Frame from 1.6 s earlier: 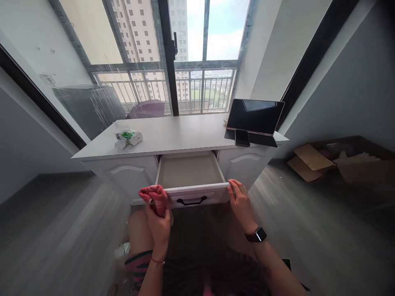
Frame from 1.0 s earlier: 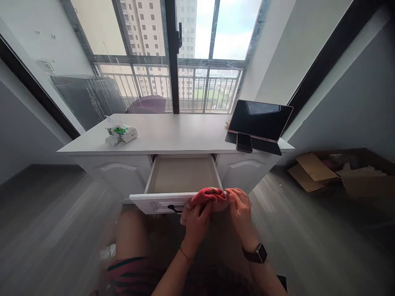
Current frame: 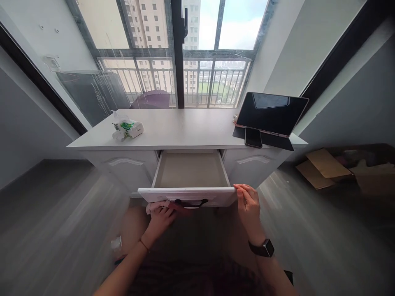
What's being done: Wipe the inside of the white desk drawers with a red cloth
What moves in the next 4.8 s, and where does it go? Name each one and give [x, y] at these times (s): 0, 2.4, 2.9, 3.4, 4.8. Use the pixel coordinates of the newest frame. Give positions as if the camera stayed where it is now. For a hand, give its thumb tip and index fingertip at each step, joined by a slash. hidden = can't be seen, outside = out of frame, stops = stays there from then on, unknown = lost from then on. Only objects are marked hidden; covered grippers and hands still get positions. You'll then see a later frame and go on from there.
red and pink cloth: [167, 206] hidden hidden hidden [185, 241]
white drawer with black handle: [190, 198] [191, 177] [189, 161] stops
right hand: [240, 192]/[233, 186] [193, 184]/[191, 182] [192, 166]/[190, 165] [195, 185]/[195, 179] [199, 195]/[197, 193]

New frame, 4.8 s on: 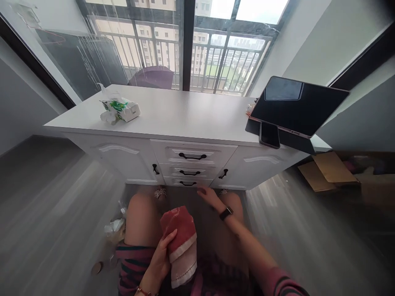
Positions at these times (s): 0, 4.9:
white drawer with black handle: [189, 171] [192, 208]
right hand: [198, 192]/[196, 189] [188, 222]/[182, 213]

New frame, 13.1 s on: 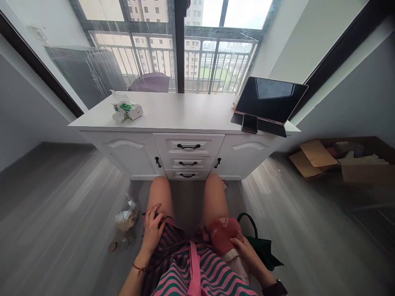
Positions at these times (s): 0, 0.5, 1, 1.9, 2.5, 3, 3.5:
red and pink cloth: hidden [222, 203] [218, 197] [189, 185] [195, 180] [194, 188] [185, 190]
left hand: [163, 220]/[166, 218] [167, 209]/[171, 204] [181, 212]/[183, 202] [183, 189]/[183, 182] [195, 183]/[194, 174] [186, 181]/[191, 177] [181, 190]/[177, 182]

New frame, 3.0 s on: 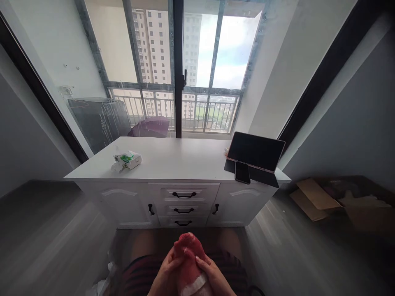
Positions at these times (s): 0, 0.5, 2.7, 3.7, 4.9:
red and pink cloth: [190, 261] [180, 261] [123, 273] [212, 216] [200, 189]
white drawer with black handle: [184, 192] [184, 192] [186, 240] stops
left hand: [182, 252]/[187, 242] [176, 262]/[172, 248] [119, 253]/[125, 241] [206, 218]/[210, 212] [197, 199]/[203, 193]
right hand: [197, 259]/[191, 251] [186, 271]/[182, 252] [189, 255]/[183, 246] [189, 255]/[183, 244] [190, 258]/[183, 247]

